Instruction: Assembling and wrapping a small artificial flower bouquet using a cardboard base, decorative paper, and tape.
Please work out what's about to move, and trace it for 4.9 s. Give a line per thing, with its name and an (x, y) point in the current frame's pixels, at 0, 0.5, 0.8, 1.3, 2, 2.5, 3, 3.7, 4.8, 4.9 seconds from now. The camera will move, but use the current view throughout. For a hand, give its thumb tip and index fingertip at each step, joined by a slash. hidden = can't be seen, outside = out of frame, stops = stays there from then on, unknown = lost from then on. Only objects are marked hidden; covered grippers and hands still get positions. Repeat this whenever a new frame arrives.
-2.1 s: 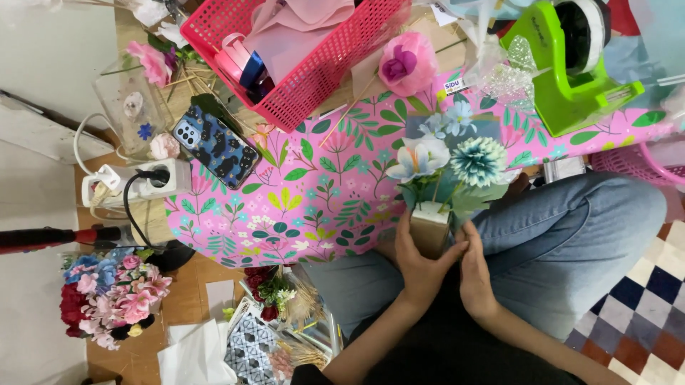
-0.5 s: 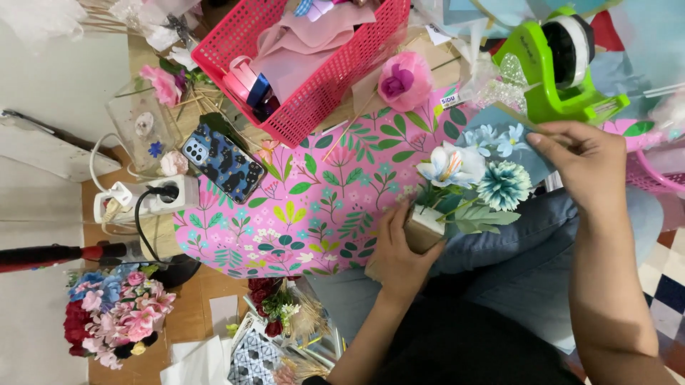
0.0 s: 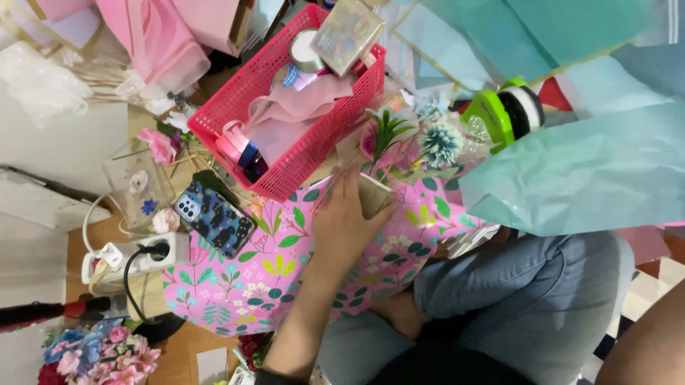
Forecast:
blue flower bouquet on cardboard base: (380, 182) (392, 170) stops
large teal paper sheet: hidden (654, 19) (528, 11) (512, 33) (511, 28) (553, 29) (451, 59) stops
teal paper sheet with gold edge: (562, 30) (562, 30) (583, 26) (617, 19) (606, 20) outside (627, 18) outside outside outside
pale blue paper with white stripes: hidden hidden hidden hidden hidden hidden hidden (630, 25) (612, 50) (581, 63)
left hand: (397, 206)/(355, 163) (495, 167)/(467, 127) (546, 135)/(541, 101) (542, 167)/(548, 146) (552, 182)/(564, 163) (546, 177)/(560, 159) (581, 105)/(562, 80) (520, 116)/(486, 66) (516, 43)/(496, 21) (523, 45)/(483, 31)

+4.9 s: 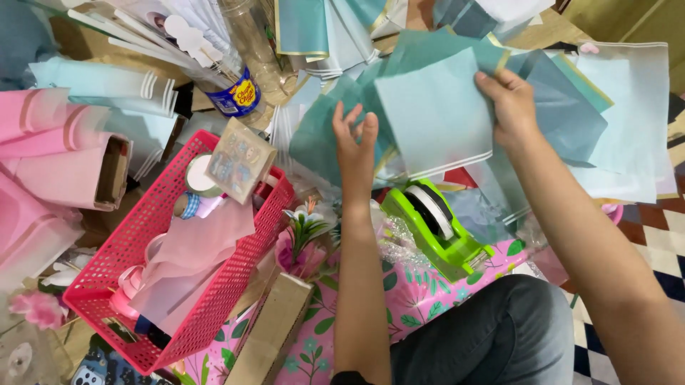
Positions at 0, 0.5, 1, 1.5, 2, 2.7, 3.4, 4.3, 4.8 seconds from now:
blue flower bouquet on cardboard base: (294, 278) (294, 278) (294, 278) (294, 278) (294, 278) (290, 324) (355, 343) (368, 327) (377, 319)
teal paper sheet with gold edge: (439, 48) (492, 49) (446, 99) (406, 99) (483, 187) (406, 244) (369, 264) (382, 263) (394, 246)
pale blue paper with white stripes: (437, 112) (437, 127) (396, 129) stops
left hand: (373, 121)/(343, 106) (407, 145)/(400, 120) (368, 115)/(357, 99) (366, 126)/(353, 111) (388, 292)/(323, 231) outside/(262, 373) outside/(310, 367) (378, 376)/(341, 353) outside/(315, 359)
right hand: (480, 80)/(479, 73) (559, 26)/(546, 31) (490, 73)/(484, 81) (588, 68)/(588, 70) (461, 246)/(466, 234) (417, 286)/(418, 285) (388, 310)/(379, 305) (382, 370)/(388, 336) (402, 347)/(402, 322)

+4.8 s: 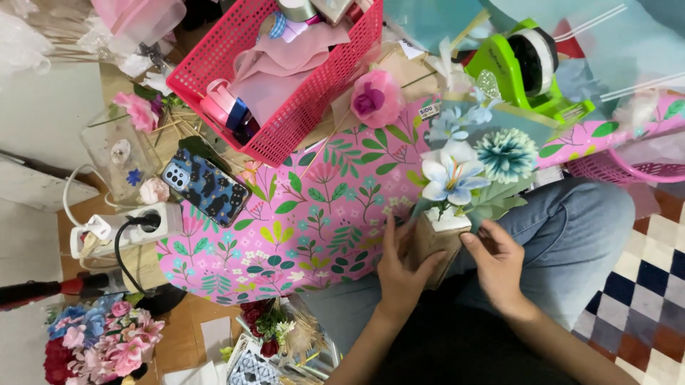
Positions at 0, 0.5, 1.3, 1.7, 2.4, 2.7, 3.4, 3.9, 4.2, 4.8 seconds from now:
blue flower bouquet on cardboard base: (455, 205) (391, 162) (409, 148) (409, 148) (460, 192) (456, 201) (467, 205) (471, 209) (468, 212) (408, 184)
teal paper sheet with gold edge: (503, 137) (579, 10) outside outside outside outside outside outside outside hidden
pale blue paper with white stripes: (557, 15) (546, 7) outside outside (533, 12) stops
left hand: (442, 258)/(392, 217) (399, 215)/(361, 178) (407, 195)/(381, 163) (406, 199)/(379, 166) (427, 242)/(410, 202) (434, 251)/(419, 208) (451, 247)/(436, 211) (451, 253)/(438, 210) (448, 251)/(436, 210) (412, 233)/(385, 198)
right hand: (467, 240)/(473, 220) (642, 27)/(640, 26) (523, 47)/(529, 2) outside (504, 129)/(481, 105) (554, 112)/(542, 89) (455, 227)/(458, 239) (543, 208)/(546, 177) (476, 165)/(475, 153) (516, 200)/(480, 172)

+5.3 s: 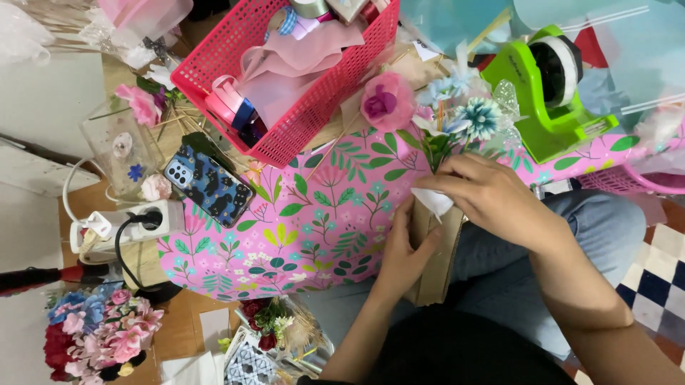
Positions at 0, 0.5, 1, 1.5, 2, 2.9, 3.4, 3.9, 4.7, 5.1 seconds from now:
blue flower bouquet on cardboard base: (447, 187) (442, 186) (425, 185) (431, 181) (428, 173) (424, 181) (427, 183) (362, 194) (422, 197) (439, 183)
small folded white paper: (432, 201) (419, 211) (408, 189) (412, 185) (416, 185) (455, 180) (455, 185) (382, 194) (448, 210) (464, 192)
left hand: (439, 234)/(414, 196) (435, 223)/(421, 198) (414, 216)/(405, 194) (422, 210)/(418, 190) (420, 210)/(407, 188) (427, 208)/(412, 183) (440, 219)/(416, 188) (380, 219)/(351, 197) (434, 233)/(402, 198) (453, 217)/(422, 186)
right hand: (452, 192)/(421, 180) (426, 190)/(409, 195) (538, 135)/(542, 127) (593, 123)/(603, 117) (597, 133)/(603, 132) (460, 198)/(465, 176) (458, 203)/(461, 179) (605, 145)/(612, 130) (593, 120)/(599, 125) (614, 148)/(617, 158)

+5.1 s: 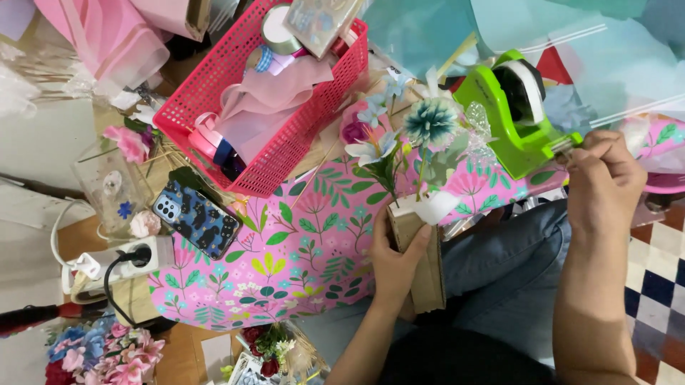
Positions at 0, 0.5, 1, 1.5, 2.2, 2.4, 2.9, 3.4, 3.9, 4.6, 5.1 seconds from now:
blue flower bouquet on cardboard base: (411, 200) (412, 198) (429, 195) (451, 193) (446, 189) (444, 189) (445, 189) (440, 190) (437, 189) (439, 194) (454, 209)
small folded white paper: (436, 207) (435, 202) (456, 200) (489, 203) (484, 190) (482, 189) (471, 191) (471, 194) (469, 195) (473, 203) (468, 222)
left hand: (427, 233)/(395, 203) (427, 228)/(399, 199) (442, 227)/(413, 195) (467, 225)/(427, 188) (462, 225)/(429, 188) (461, 221)/(429, 188) (459, 220)/(430, 189) (454, 224)/(423, 188) (447, 217)/(420, 190) (447, 222)/(419, 192) (448, 228)/(438, 202)
right hand: (580, 155)/(582, 166) (563, 165)/(572, 173) (583, 177)/(588, 182) (477, 236)/(478, 233) (470, 225)/(477, 224) (471, 226)/(476, 218) (469, 218)/(479, 214) (470, 217)/(484, 214) (465, 218)/(480, 218) (464, 223)/(476, 214) (464, 238)/(478, 237)

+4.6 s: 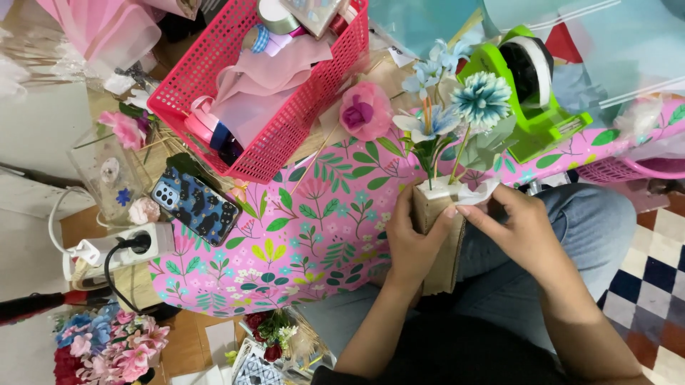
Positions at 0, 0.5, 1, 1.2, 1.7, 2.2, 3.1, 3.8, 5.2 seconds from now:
blue flower bouquet on cardboard base: (441, 184) (456, 199) (420, 180) (421, 175) (426, 179) (429, 179) (442, 182) (447, 185) (451, 182)
small folded white paper: (476, 192) (471, 212) (443, 184) (446, 173) (451, 177) (453, 179) (469, 184) (474, 186) (469, 169)
left hand: (449, 213)/(420, 182) (450, 219)/(440, 192) (426, 208)/(405, 178) (437, 214)/(407, 179) (438, 217)/(411, 183) (440, 218)/(413, 182) (453, 223)/(428, 185) (455, 220)/(431, 185) (437, 200)/(432, 175)
right hand: (467, 214)/(479, 204) (467, 228)/(481, 227) (576, 128)/(584, 115) (558, 117)/(566, 115) (590, 147)/(598, 162) (605, 203)/(607, 212) (583, 164)/(613, 188) (605, 192)/(643, 211) (475, 205)/(505, 200)

